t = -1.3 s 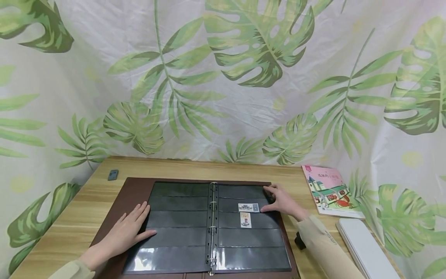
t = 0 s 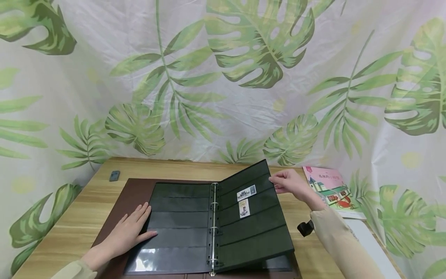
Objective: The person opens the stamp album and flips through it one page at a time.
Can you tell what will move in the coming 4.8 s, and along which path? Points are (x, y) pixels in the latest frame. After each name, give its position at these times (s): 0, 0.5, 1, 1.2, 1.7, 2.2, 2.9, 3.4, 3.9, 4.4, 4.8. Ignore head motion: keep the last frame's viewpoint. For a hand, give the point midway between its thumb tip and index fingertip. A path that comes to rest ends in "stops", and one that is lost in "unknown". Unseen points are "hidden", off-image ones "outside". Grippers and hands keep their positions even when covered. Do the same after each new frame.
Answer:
black album page with white stamps: (252, 218) (249, 209) (235, 207) (224, 206) (210, 210) (185, 223) (174, 230) (175, 229) (171, 232) stops
black album page with blue and red-brown stamps: (277, 263) (277, 263) (277, 263) (277, 263) (277, 263) (277, 263) (277, 263) (277, 263) (277, 263) (277, 263) (251, 228)
right hand: (261, 178) (250, 164) (225, 157) (215, 157) (198, 163) (228, 182) (251, 196) stops

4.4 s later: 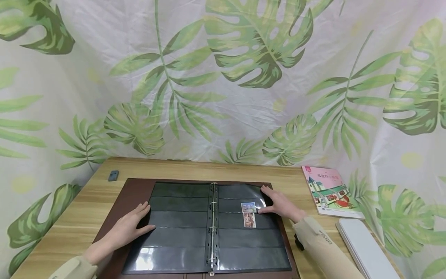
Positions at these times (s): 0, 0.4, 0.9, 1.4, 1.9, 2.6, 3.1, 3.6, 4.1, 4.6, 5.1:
black album page with blue and red-brown stamps: (251, 227) (250, 227) (251, 226) (251, 226) (252, 219) (246, 207) (233, 204) (211, 209) (187, 210) (173, 215) (170, 224)
left hand: (147, 216) (147, 216) (147, 216) (147, 216) (147, 216) (147, 215) (187, 187) (204, 167) (177, 173) (148, 191) (137, 208)
right hand: (251, 198) (250, 198) (260, 190) (266, 206) (265, 187) (248, 167) (224, 161) (204, 162) (215, 183) (238, 206) (238, 212)

